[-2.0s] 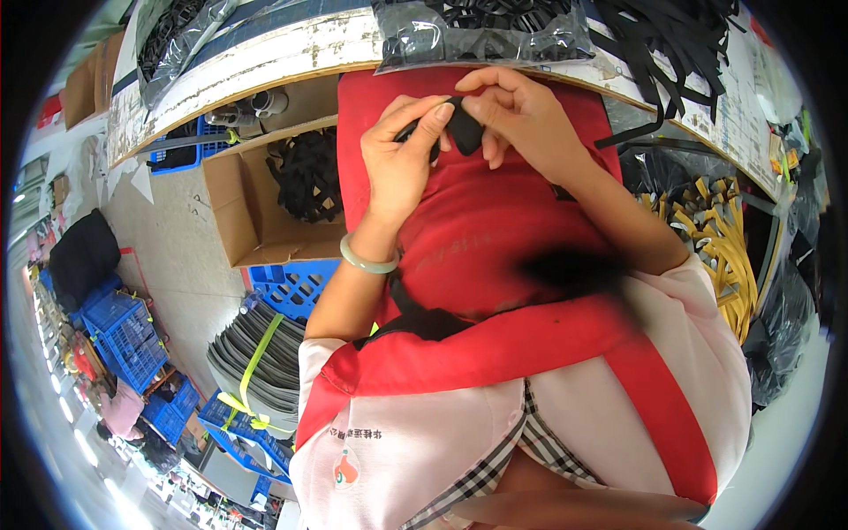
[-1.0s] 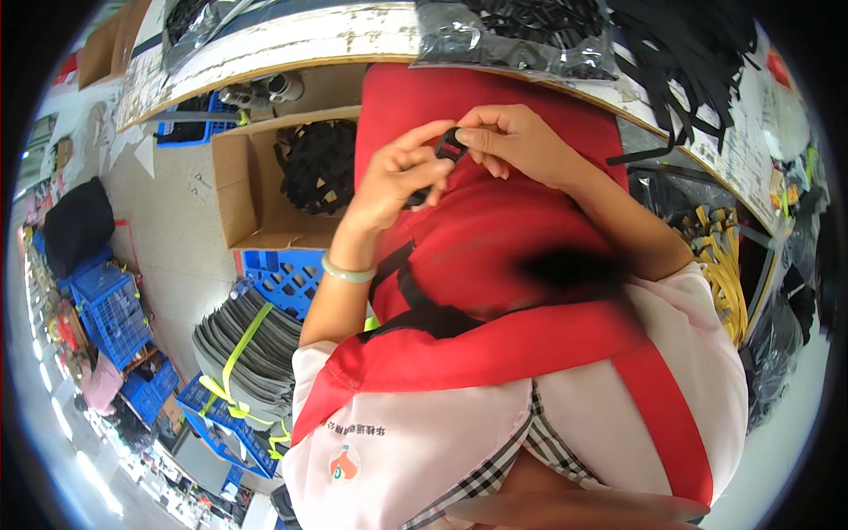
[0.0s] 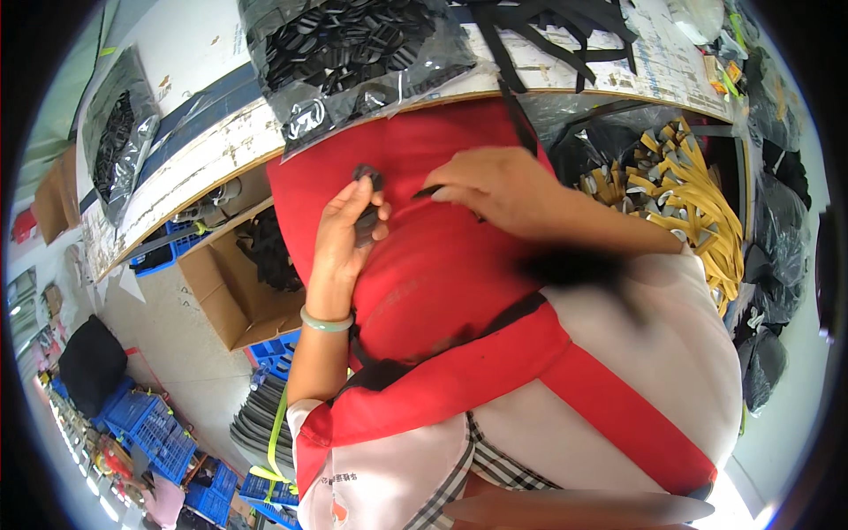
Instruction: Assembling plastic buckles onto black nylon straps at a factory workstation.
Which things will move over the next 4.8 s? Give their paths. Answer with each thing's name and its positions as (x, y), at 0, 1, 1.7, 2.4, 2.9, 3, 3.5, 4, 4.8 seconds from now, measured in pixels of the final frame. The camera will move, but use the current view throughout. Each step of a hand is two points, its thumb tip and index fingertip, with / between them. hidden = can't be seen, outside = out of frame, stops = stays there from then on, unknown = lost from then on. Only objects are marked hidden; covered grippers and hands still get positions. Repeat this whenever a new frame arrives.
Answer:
black nylon strap: (429, 192) (422, 191) (384, 186) (307, 251) hidden hidden hidden hidden hidden
black nylon strap: hidden hidden hidden hidden hidden hidden (526, 57) (575, 126) (423, 192)
black plastic buckle: hidden hidden hidden hidden (348, 196) (351, 178) (353, 184) (359, 182) (376, 174)
handful of black plastic buckles: (366, 223) (355, 207) (359, 209) (227, 328) (344, 231) (349, 235) (351, 226) (354, 219) (358, 207)
left hand: (363, 178)/(375, 188) (375, 185)/(377, 172) (368, 179)/(369, 169) (207, 300)/(217, 291) (312, 190)/(352, 188) (335, 189)/(350, 184) (348, 186)/(351, 184) (359, 188)/(362, 180) (376, 186)/(371, 173)
right hand: (449, 187)/(444, 179) (388, 157)/(379, 167) (386, 183)/(409, 191) (376, 189)/(378, 192) (359, 203)/(361, 209) (360, 184)/(367, 199) (538, 80)/(549, 70) (644, 97)/(664, 65) (389, 162)/(392, 173)

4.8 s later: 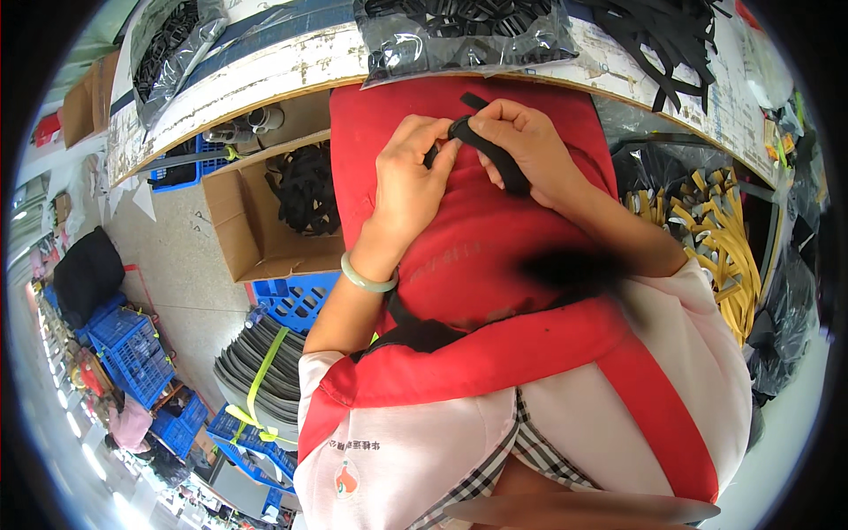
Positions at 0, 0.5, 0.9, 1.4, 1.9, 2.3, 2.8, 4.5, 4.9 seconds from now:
black nylon strap: (501, 159) (502, 156) (483, 151) (474, 165) (457, 148) (437, 162) hidden hidden hidden
black nylon strap: hidden hidden hidden hidden hidden hidden hidden (655, 58) (579, 78)
black plastic buckle: (458, 129) (461, 129) (452, 128) (447, 141) (445, 127) (435, 150) hidden hidden hidden
black plastic buckle: hidden hidden hidden hidden hidden hidden hidden (454, 146) (451, 124)
handful of black plastic buckles: (431, 156) (426, 161) (421, 163) (424, 178) (415, 158) (399, 175) hidden (432, 187) (427, 161)
left hand: (454, 141)/(453, 126) (455, 147)/(451, 136) (451, 148)/(446, 139) (437, 137)/(441, 129) (438, 128)/(441, 125) (423, 151)/(427, 143) (268, 197)/(300, 170) (454, 149)/(458, 151) (450, 130)/(459, 127)
right hand: (477, 120)/(475, 132) (477, 111)/(468, 99) (466, 120)/(459, 104) (461, 135)/(455, 135) (462, 143)/(464, 121) (448, 135)/(449, 148) (393, 200)/(377, 181) (644, 66)/(637, 55) (597, 85)/(586, 89)

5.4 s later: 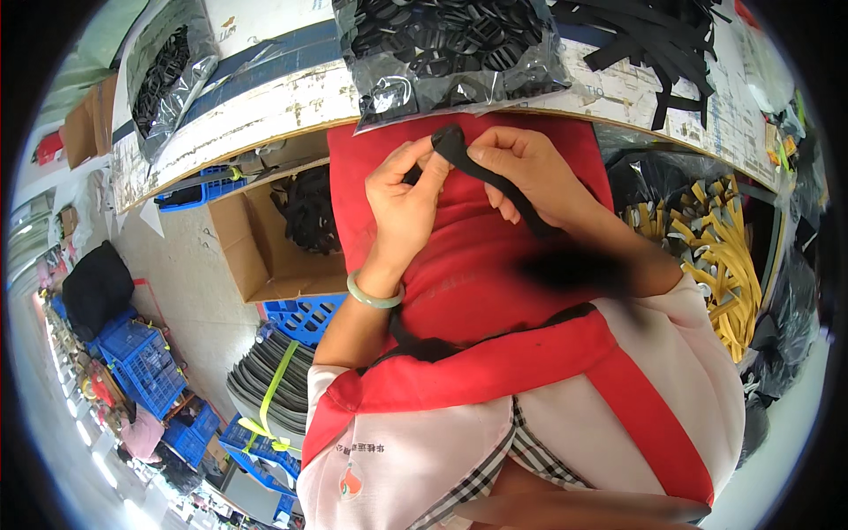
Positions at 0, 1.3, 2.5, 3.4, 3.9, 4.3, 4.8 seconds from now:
black nylon strap: (504, 185) (449, 171) hidden hidden hidden hidden hidden
black nylon strap: hidden hidden hidden (671, 104) (518, 222) (519, 205) (505, 198)
black plastic buckle: (447, 140) (426, 147) hidden hidden hidden hidden hidden
black plastic buckle: hidden hidden hidden (441, 168) (464, 159) stops
black plastic buckle: hidden hidden hidden (423, 207) (430, 191) (433, 197) (428, 209)
handful of black plastic buckles: (413, 174) hidden (415, 229) hidden hidden hidden hidden
left hand: (445, 155)/(445, 139) (422, 151)/(427, 145) (386, 180)/(415, 158) (430, 166)/(446, 173) (460, 174)/(468, 162) (464, 177)/(464, 163) (452, 169)/(460, 165)
right hand: (477, 149)/(476, 169) (459, 173)/(472, 174) (415, 228)/(421, 226) (658, 119)/(651, 101) (485, 179)/(488, 191) (484, 160)/(476, 178) (479, 158)/(468, 156)

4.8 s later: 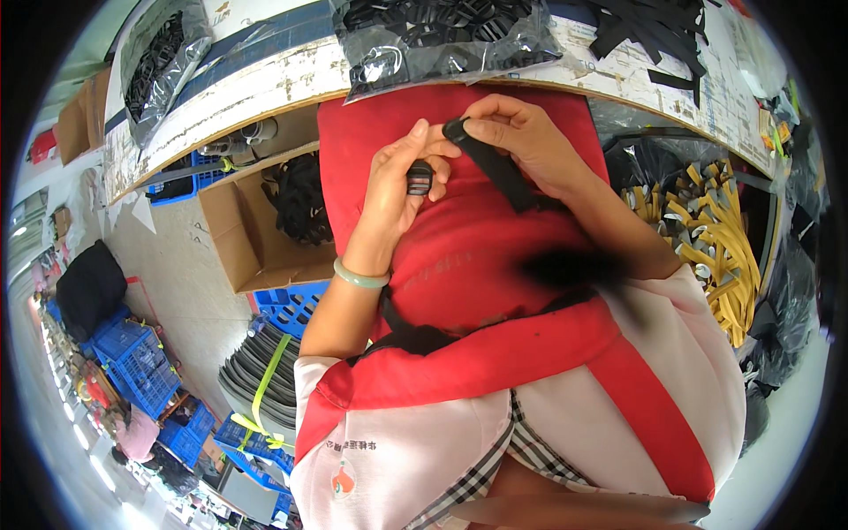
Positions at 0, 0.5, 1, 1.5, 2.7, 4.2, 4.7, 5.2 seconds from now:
black nylon strap: (498, 166) (475, 162) (459, 178) hidden hidden hidden hidden hidden
black nylon strap: (672, 81) (672, 81) (671, 81) (671, 82) (499, 182) (453, 155) (291, 228) hidden
black plastic buckle: (454, 130) (450, 131) (443, 157) hidden hidden hidden hidden hidden
black plastic buckle: (419, 179) (408, 160) hidden hidden (433, 139) (440, 134) (250, 270) hidden
left hand: (442, 137)/(451, 134) (441, 135)/(446, 129) (426, 168)/(433, 156) (241, 237)/(240, 223) (442, 154)/(456, 150) (437, 142)/(437, 124) (233, 254)/(229, 238) (473, 31)/outside
right hand: (470, 125)/(459, 125) (473, 136)/(470, 129) (453, 135)/(455, 149) (654, 84)/(664, 71) (455, 137)/(457, 159) (462, 123)/(460, 132) (572, 9)/(580, 2) (563, 18)/(560, 13)

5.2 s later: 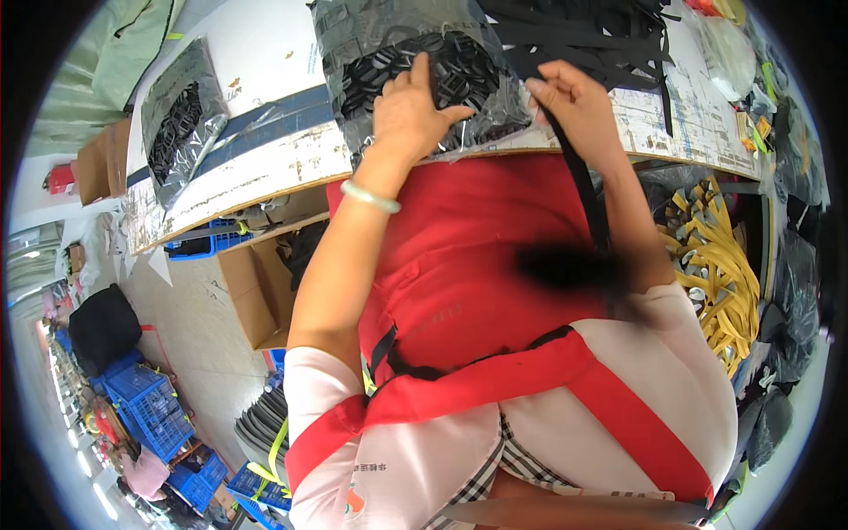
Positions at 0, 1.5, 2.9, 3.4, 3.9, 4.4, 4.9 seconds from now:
black nylon strap: (583, 183) (520, 215) (467, 216) (470, 215) (464, 220) (457, 217) (420, 196)
black plastic buckle: hidden (445, 172) (420, 187) (422, 188) (418, 190) (424, 196) (415, 200)
handful of black plastic buckles: hidden (441, 189) (415, 232) (409, 222) (400, 221) (407, 235) (405, 234)
left hand: (458, 108)/(421, 61) (419, 139)/(443, 140) (420, 200)/(427, 193) (424, 204)/(421, 191) (421, 206)/(415, 192) (418, 206)/(427, 207) (411, 200)/(419, 198)
right hand: (532, 87)/(530, 82) (445, 167)/(450, 172) (449, 197)/(450, 210) (449, 193)/(448, 206) (435, 189)/(433, 204) (438, 193)/(429, 196) (434, 222)/(427, 211)

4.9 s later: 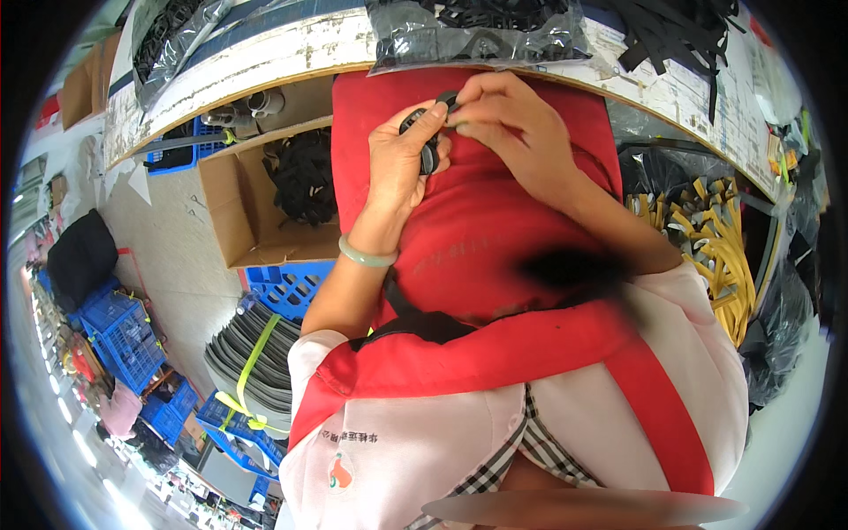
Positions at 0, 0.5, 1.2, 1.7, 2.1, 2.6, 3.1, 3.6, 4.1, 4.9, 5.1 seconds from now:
black nylon strap: (452, 101) (465, 123) (365, 154) hidden hidden hidden hidden hidden hidden hidden hidden
black nylon strap: hidden hidden hidden hidden hidden hidden (522, 154) (513, 151) (480, 130) (472, 137) (460, 149)
black plastic buckle: hidden hidden hidden (431, 118) (420, 127) (470, 143) (488, 108) (477, 107) (478, 107) (465, 119) (461, 136)
handful of black plastic buckles: (423, 143) (423, 139) (305, 199) (390, 169) (409, 168) (444, 178) (445, 133) (439, 137) (436, 141) (429, 140) (418, 149)
left hand: (437, 105)/(446, 106) (449, 111)/(447, 100) (285, 182)/(289, 169) (394, 133)/(406, 121) (415, 134)/(429, 132) (465, 145)/(472, 147) (483, 127)/(488, 117) (473, 126)/(473, 115) (468, 127)/(469, 115) (458, 122)/(463, 114) (448, 134)/(454, 126)
right hand: (469, 129)/(462, 115) (472, 100)/(473, 96) (395, 170)/(399, 172) (449, 120)/(444, 125) (547, 79)/(543, 75) (667, 71)/(669, 59) (534, 122)/(528, 136) (511, 105)/(501, 127) (503, 102)/(487, 108) (486, 107)/(482, 105) (472, 121)/(471, 133)

